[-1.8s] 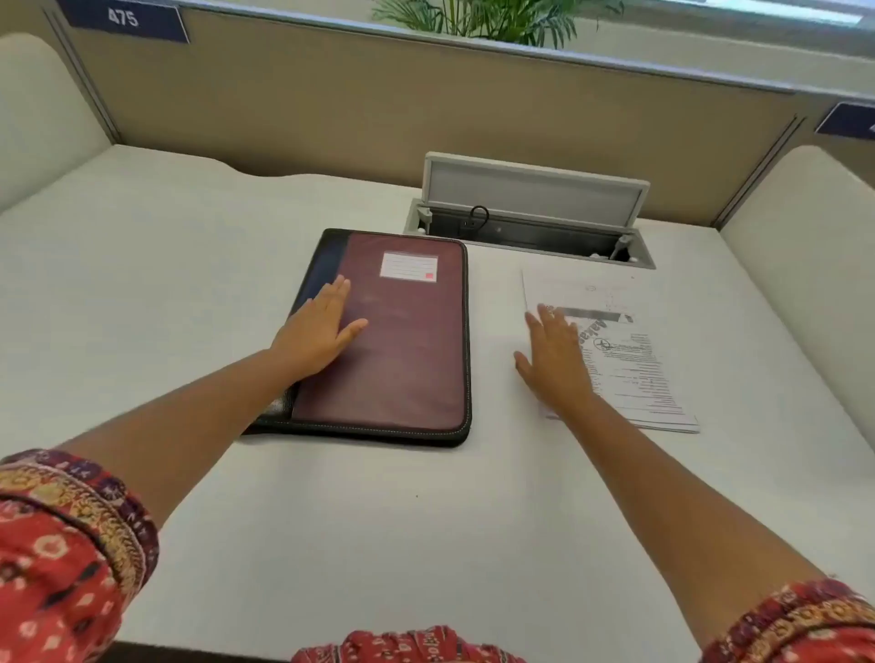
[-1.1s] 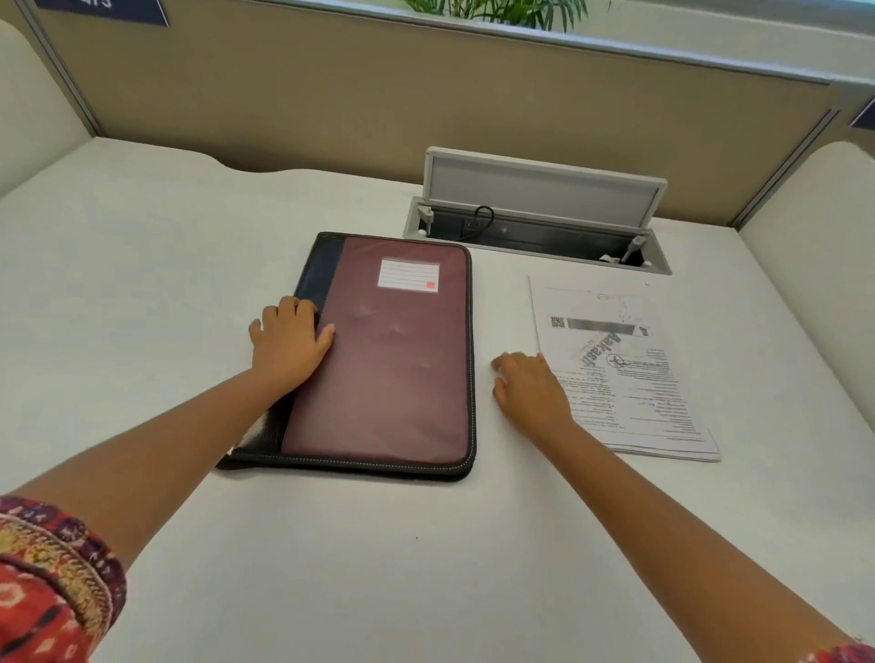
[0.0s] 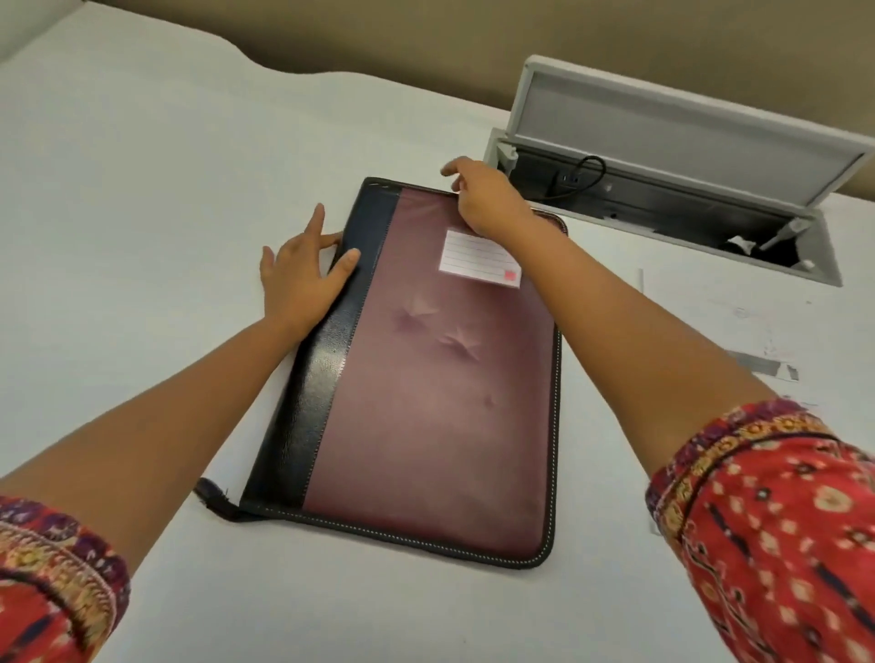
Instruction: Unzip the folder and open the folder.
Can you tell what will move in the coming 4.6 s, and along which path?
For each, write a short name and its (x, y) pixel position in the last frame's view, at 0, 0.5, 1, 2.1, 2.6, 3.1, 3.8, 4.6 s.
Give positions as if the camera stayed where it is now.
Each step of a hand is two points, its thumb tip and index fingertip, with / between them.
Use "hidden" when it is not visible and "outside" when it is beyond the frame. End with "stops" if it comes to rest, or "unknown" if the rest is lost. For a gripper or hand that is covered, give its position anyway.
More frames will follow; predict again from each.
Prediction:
left hand: (354, 246)/(319, 202) (347, 244)/(318, 203) (346, 242)/(319, 204) (348, 248)/(353, 223) (350, 248)/(356, 224) (366, 255)/(360, 222) (365, 258)/(360, 227) (442, 578)/(476, 454)
right hand: (470, 188)/(448, 173) (419, 180)/(390, 180) (416, 182)/(396, 190) (388, 177)/(404, 181) (451, 188)/(462, 187) (426, 186)/(440, 190) (562, 221)/(570, 222) (580, 242)/(570, 241)

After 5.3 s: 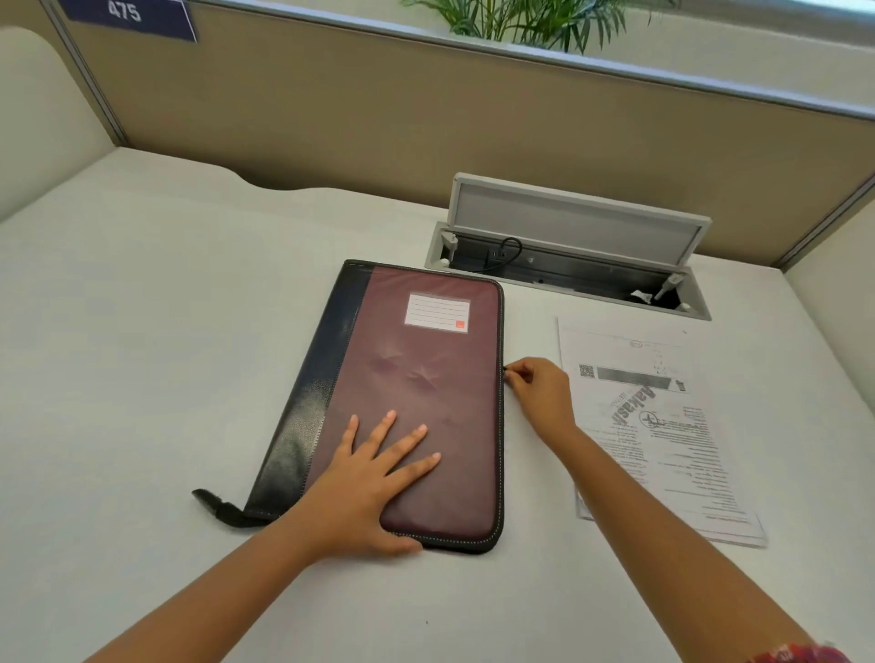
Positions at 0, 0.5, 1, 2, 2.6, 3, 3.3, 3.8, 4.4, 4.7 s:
maroon and black zip folder: (392, 396) (396, 397) (406, 396) (422, 401) (423, 403) (423, 405) (427, 409) (427, 405) (322, 416) (313, 412)
left hand: (424, 543)/(441, 448) (421, 539)/(438, 448) (440, 532)/(448, 441) (470, 518)/(463, 445) (454, 519)/(449, 450) (440, 504)/(444, 488) (436, 492)/(444, 465) (406, 469)/(408, 436) (210, 487)/(235, 477) (149, 495)/(150, 448)
right hand: (509, 372)/(505, 372) (511, 454)/(507, 452) (523, 492)/(518, 494) (438, 551)/(440, 541) (451, 547)/(453, 559) (439, 556)/(444, 560) (386, 567)/(390, 570) (319, 570)/(317, 568) (452, 510)/(459, 501) (474, 514)/(482, 519)

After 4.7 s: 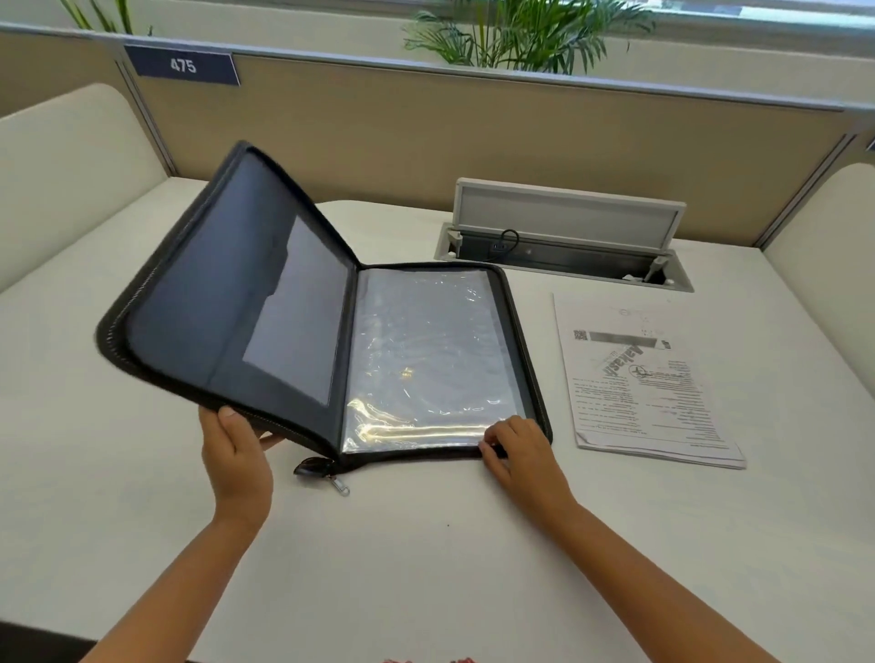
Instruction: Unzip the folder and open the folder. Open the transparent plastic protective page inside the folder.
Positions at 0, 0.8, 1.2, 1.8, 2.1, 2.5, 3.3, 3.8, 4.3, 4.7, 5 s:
maroon and black zip folder: (349, 353) (374, 358) (374, 357) (374, 356) (375, 357) (374, 356) (374, 356) (376, 358) (375, 357) (374, 358) (360, 363)
transparent plastic sleeve: (431, 358) (431, 358) (457, 362) (451, 360) (393, 333) (299, 346) (285, 345) (285, 345) hidden hidden hidden
transparent plastic sleeve: hidden hidden hidden hidden (462, 364) (462, 364) (452, 362) (388, 325) (292, 344) stops
left hand: (228, 408)/(225, 377) (308, 417)/(291, 452) (479, 417)/(462, 390) (454, 390)/(450, 367) (370, 363)/(388, 364) (248, 375)/(259, 366) (500, 434)/(470, 379) (360, 361)/(376, 362) (246, 336)/(218, 324) (386, 406)/(359, 367) (366, 412)/(343, 376)
right hand: (484, 443)/(491, 448) (513, 454)/(514, 457) (515, 452)/(518, 442) (514, 445)/(527, 417) (509, 447)/(521, 419) (513, 445)/(529, 420) (515, 443)/(535, 410) (515, 446)/(530, 412) (518, 447)/(533, 413) (517, 449)/(531, 415) (504, 458)/(508, 426)

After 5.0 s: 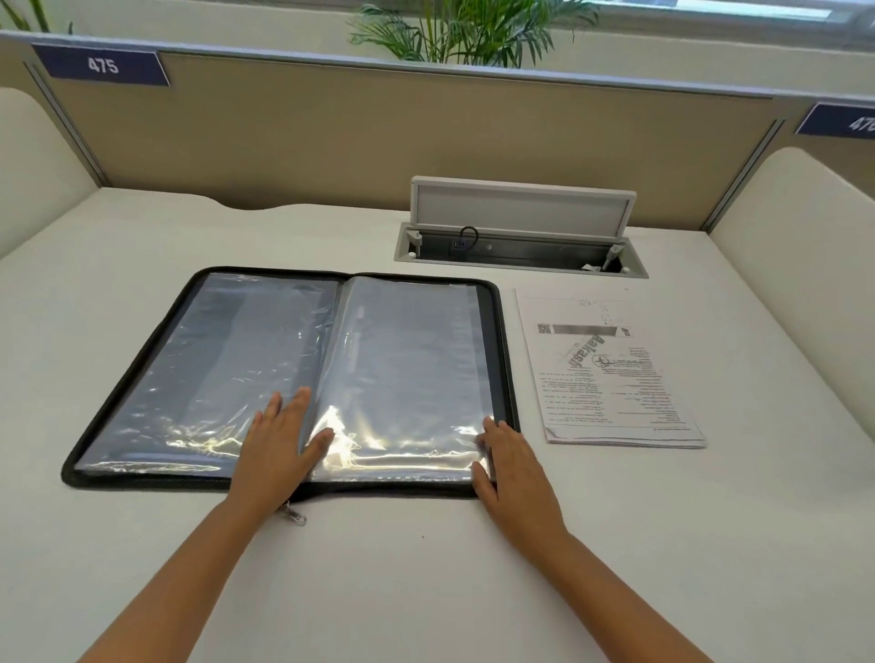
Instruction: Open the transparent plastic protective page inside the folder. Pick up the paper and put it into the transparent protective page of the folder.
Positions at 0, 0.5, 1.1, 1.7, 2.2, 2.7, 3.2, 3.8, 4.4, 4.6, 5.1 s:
maroon and black zip folder: (321, 376) (314, 376) (314, 376) (314, 376) (314, 376) (314, 376) (314, 376) (314, 376) (311, 378) (313, 378) (339, 387)
stack of printed papers: (602, 361) (602, 361) (594, 361) (600, 371) (618, 327) (661, 299) (649, 338) (607, 381) (607, 357) (595, 378) (616, 341)
left hand: (330, 428)/(304, 391) (380, 405)/(374, 377) (536, 460)/(542, 415) (536, 453)/(542, 425) (545, 362)/(545, 360) (571, 348)/(573, 330) (558, 358)/(564, 342) (389, 351)/(404, 342) (365, 369)/(364, 340) (367, 369)/(364, 340) (399, 379)/(393, 348)
right hand: (475, 461)/(478, 428) (575, 412)/(593, 392) (659, 402)/(696, 405) (676, 423)/(676, 422) (672, 426)/(668, 402) (697, 398)/(701, 369) (692, 403)/(688, 387) (690, 436)/(674, 408) (633, 446)/(619, 433) (637, 445)/(619, 424) (636, 417)/(628, 389)

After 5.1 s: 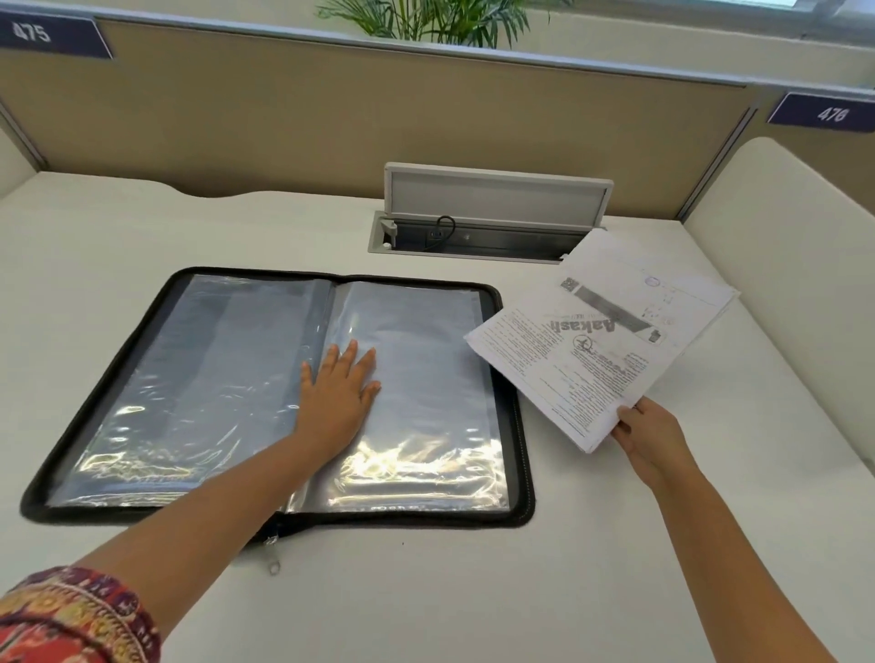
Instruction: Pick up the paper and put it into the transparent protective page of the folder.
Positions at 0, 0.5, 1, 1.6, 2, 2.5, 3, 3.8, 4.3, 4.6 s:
maroon and black zip folder: (312, 390) (337, 423) stops
stack of printed papers: (596, 335) (607, 323) (584, 280) (474, 276) (441, 339) (476, 246) (538, 256) (539, 206) (471, 178) (439, 199)
transparent plastic sleeve: (410, 388) (440, 419) stops
left hand: (375, 379)/(368, 345) (407, 356)/(404, 324) (411, 359)/(399, 306) (375, 304)/(384, 301) (401, 327)/(403, 321) (410, 282)/(409, 260) (412, 325)/(408, 299) (406, 328)/(413, 309) (396, 340)/(420, 328) (402, 343)/(421, 329)
right hand: (615, 411)/(608, 382) (614, 394)/(610, 369) (581, 350)/(578, 330) (506, 311)/(497, 293) (491, 347)/(475, 347) (520, 289)/(524, 271) (564, 304)/(558, 291) (546, 271)/(553, 248) (486, 240)/(492, 222) (471, 248)/(473, 235)

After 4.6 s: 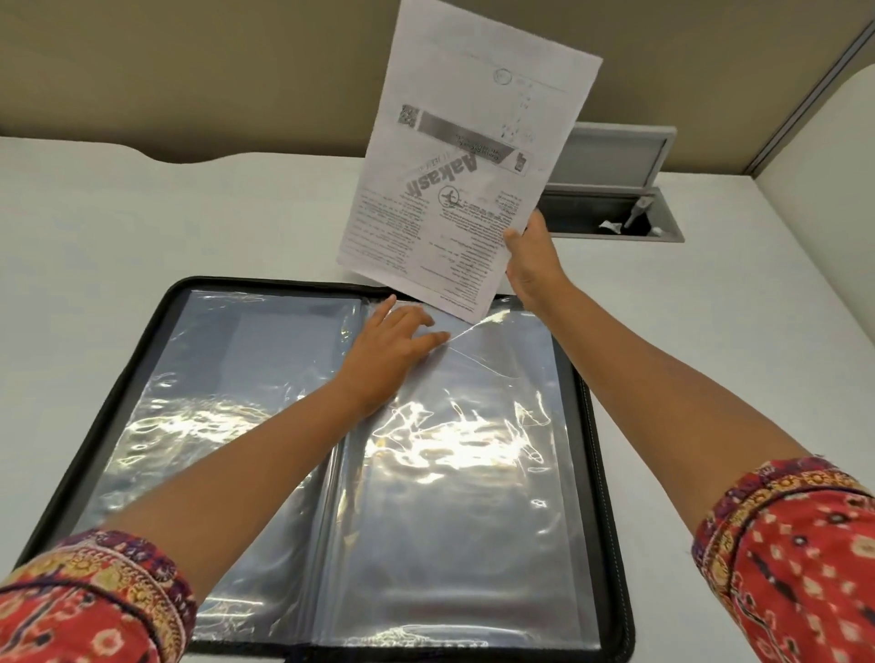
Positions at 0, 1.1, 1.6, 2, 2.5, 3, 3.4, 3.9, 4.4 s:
stack of printed papers: (458, 164) (473, 199) (471, 201) (472, 200) (454, 248) (453, 254) (450, 275) (455, 295) (457, 306)
left hand: (415, 349)/(437, 332) (383, 312)/(376, 307) (375, 307)/(374, 304) (378, 300)/(380, 299) (372, 298)/(375, 294) (503, 397)/(512, 352) (507, 394)/(511, 341) (400, 335)/(398, 301) (364, 378)/(359, 340)
right hand: (499, 229)/(501, 210) (519, 225)/(512, 216) (519, 223)/(512, 217) (524, 245)/(504, 222) (508, 278)/(487, 266) (515, 284)/(503, 265) (510, 302)/(500, 281) (517, 247)/(509, 267) (525, 274)/(528, 282)

